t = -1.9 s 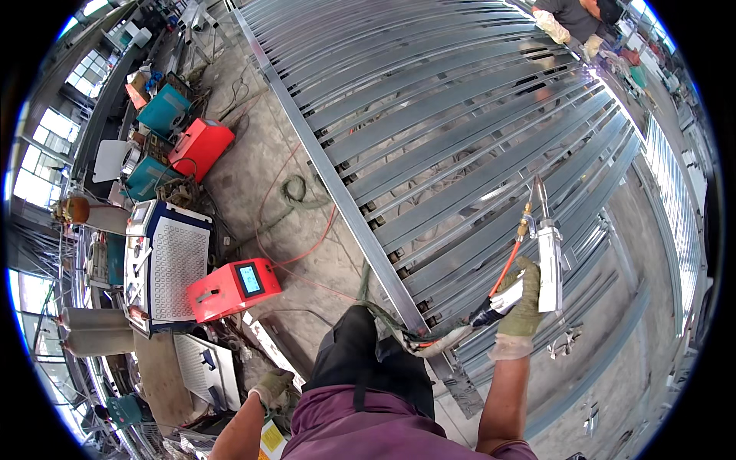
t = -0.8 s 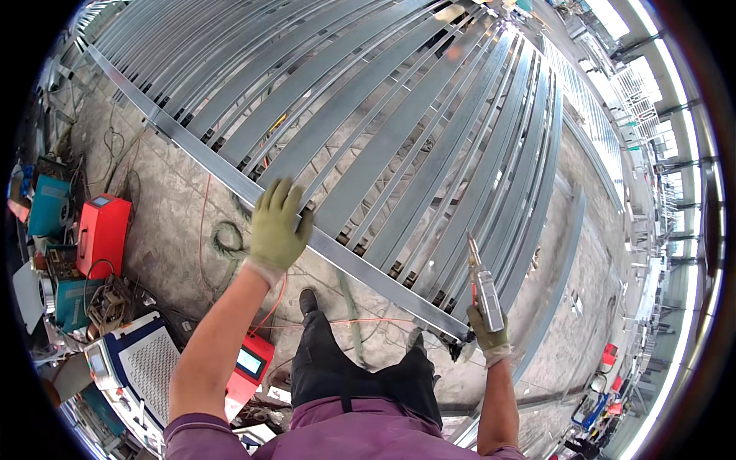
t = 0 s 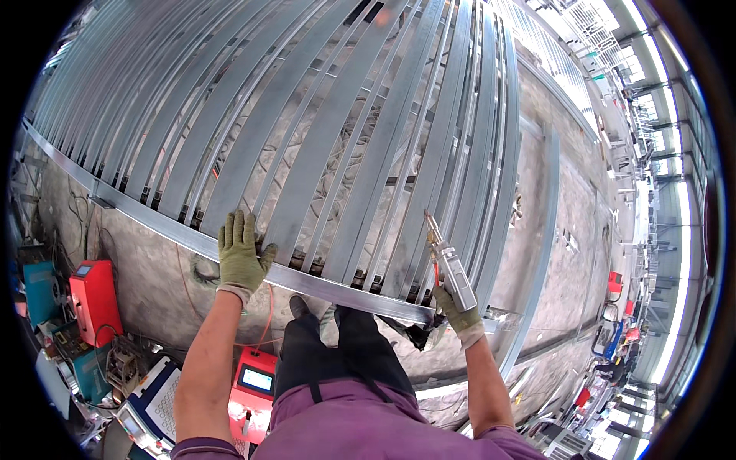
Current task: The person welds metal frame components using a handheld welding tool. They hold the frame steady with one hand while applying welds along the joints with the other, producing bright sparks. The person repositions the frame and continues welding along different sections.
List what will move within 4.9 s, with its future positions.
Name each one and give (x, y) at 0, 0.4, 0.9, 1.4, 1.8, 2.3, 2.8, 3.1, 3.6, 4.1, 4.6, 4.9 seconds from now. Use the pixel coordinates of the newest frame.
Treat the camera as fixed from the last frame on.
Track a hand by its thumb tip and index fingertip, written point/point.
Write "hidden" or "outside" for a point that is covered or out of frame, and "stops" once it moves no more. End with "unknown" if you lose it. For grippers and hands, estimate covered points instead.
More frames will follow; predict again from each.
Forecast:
silver handheld laser welding gun: (453, 273) (453, 268) (448, 265) (451, 262) (447, 264) (444, 263) (488, 259) (473, 258) (401, 261) (376, 267) (367, 271) (366, 272)
left hand: (272, 248)/(249, 213) (264, 255)/(244, 218) (276, 252)/(252, 217) (283, 250)/(259, 218) (280, 250)/(256, 218) (280, 251)/(257, 217) (289, 230)/(274, 216) (326, 227)/(308, 230) stops
right hand: (434, 293)/(438, 282) (436, 284)/(440, 276) (431, 280)/(440, 273) (431, 276)/(443, 269) (430, 277)/(439, 270) (427, 275)/(437, 268) (476, 282)/(475, 276) (476, 283)/(468, 269) (407, 283)/(397, 274) (386, 289)/(374, 280) (375, 291)/(366, 283) (375, 292)/(366, 283)

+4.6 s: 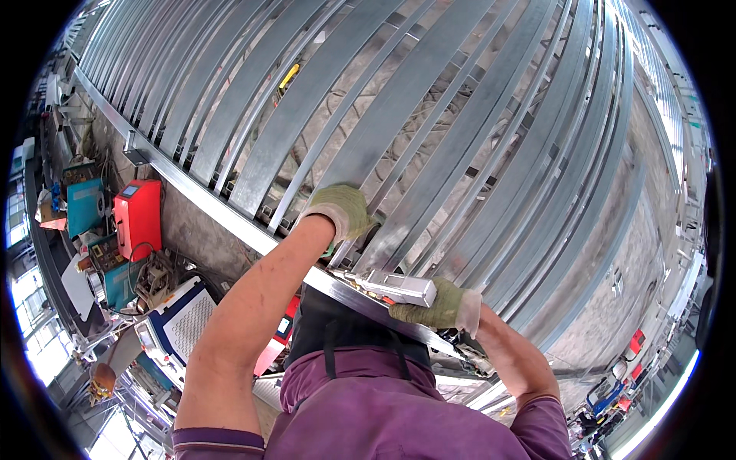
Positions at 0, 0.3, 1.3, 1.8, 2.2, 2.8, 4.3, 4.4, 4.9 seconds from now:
silver handheld laser welding gun: (394, 286) (393, 287) (394, 290) (397, 292) (399, 293) (422, 306) (352, 261) stops
left hand: (369, 218)/(352, 215) (368, 217)/(354, 215) (369, 217)/(354, 214) (372, 218)/(354, 212) (365, 219)/(353, 210) (345, 176)/(332, 173) (350, 189)/(327, 176) stops
right hand: (393, 315)/(391, 294) (392, 315)/(390, 295) (394, 317)/(396, 304) (397, 319)/(397, 302) (398, 321)/(399, 304) (411, 336)/(414, 311) (345, 291)/(346, 265) (344, 291)/(346, 267) (345, 295)/(349, 272)

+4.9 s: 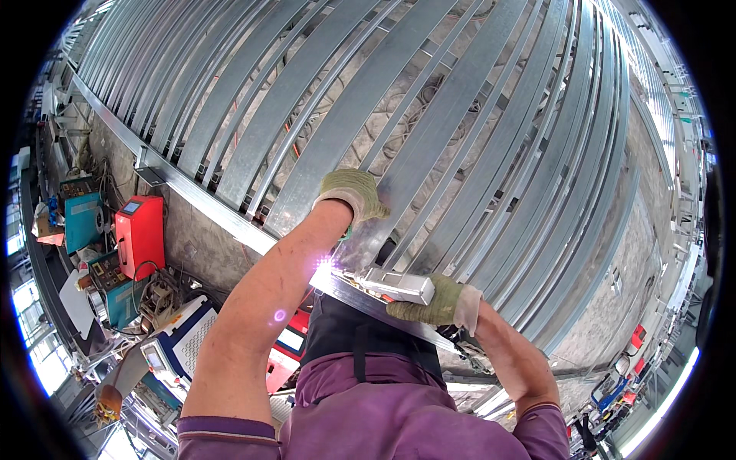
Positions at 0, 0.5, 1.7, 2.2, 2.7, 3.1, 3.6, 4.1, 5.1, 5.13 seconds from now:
silver handheld laser welding gun: (392, 285) (394, 286) (400, 288) (403, 290) (407, 290) (408, 291) (410, 293) (413, 295) (418, 298) (418, 298)
right hand: (391, 315)/(389, 291) (392, 316)/(391, 293) (399, 318)/(398, 295) (402, 321)/(401, 296) (404, 321)/(402, 298) (406, 322)/(407, 299) (409, 324)/(411, 301) (412, 325)/(418, 302) (418, 327)/(418, 304) (418, 327)/(417, 305)

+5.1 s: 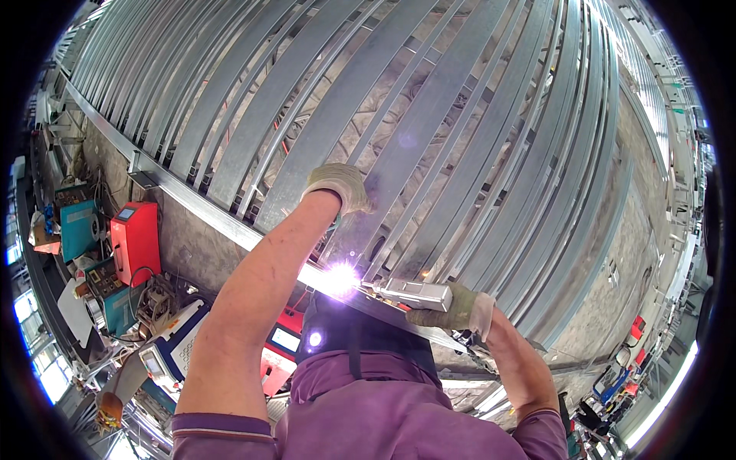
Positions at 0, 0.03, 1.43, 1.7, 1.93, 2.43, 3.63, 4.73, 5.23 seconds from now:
silver handheld laser welding gun: (411, 293) (411, 293) (402, 292) (433, 328) (404, 318) (369, 269) (366, 270) (373, 274) (375, 277)
left hand: (372, 208)/(344, 201) (371, 208)/(344, 201) (335, 189)/(331, 189) stops
right hand: (411, 321)/(411, 300) (411, 321)/(411, 300) (390, 318)/(395, 299) (415, 350)/(420, 333) (392, 347)/(398, 323) (364, 300)/(364, 277) (362, 301)/(365, 280) (369, 303)/(375, 285) (372, 305)/(383, 291)

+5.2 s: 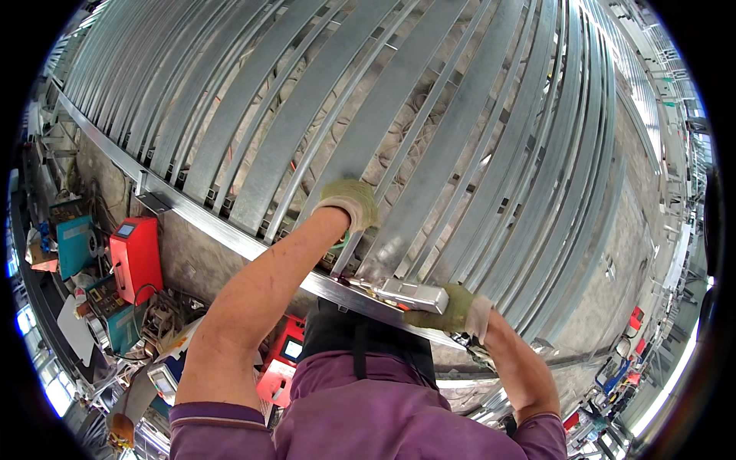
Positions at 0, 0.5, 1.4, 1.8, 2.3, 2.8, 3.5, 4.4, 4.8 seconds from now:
silver handheld laser welding gun: (407, 294) (422, 304) (442, 340) (394, 274) (358, 262) (357, 263) (358, 264) (364, 266) (366, 267)
left hand: (366, 211)/(359, 207) (328, 200)/(308, 195) (332, 207)/(316, 199) (334, 207)/(313, 200) (335, 208)/(315, 199) stops
right hand: (408, 322)/(413, 306) (415, 335)/(416, 315) (432, 364)/(432, 354) (388, 307)/(389, 281) (357, 293)/(351, 268) (354, 294)/(353, 273) (354, 293)/(353, 273) (361, 294)/(360, 274) (362, 295)/(363, 274)

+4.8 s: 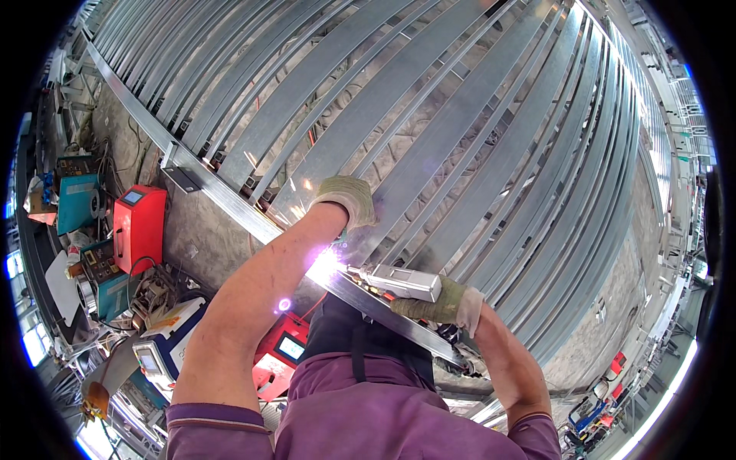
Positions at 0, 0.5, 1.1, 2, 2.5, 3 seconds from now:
silver handheld laser welding gun: (398, 282) (400, 283) (404, 284) (407, 287) stops
right hand: (394, 309)/(391, 287) (395, 311)/(393, 289) (398, 314)/(396, 291) (404, 317)/(397, 291) stops

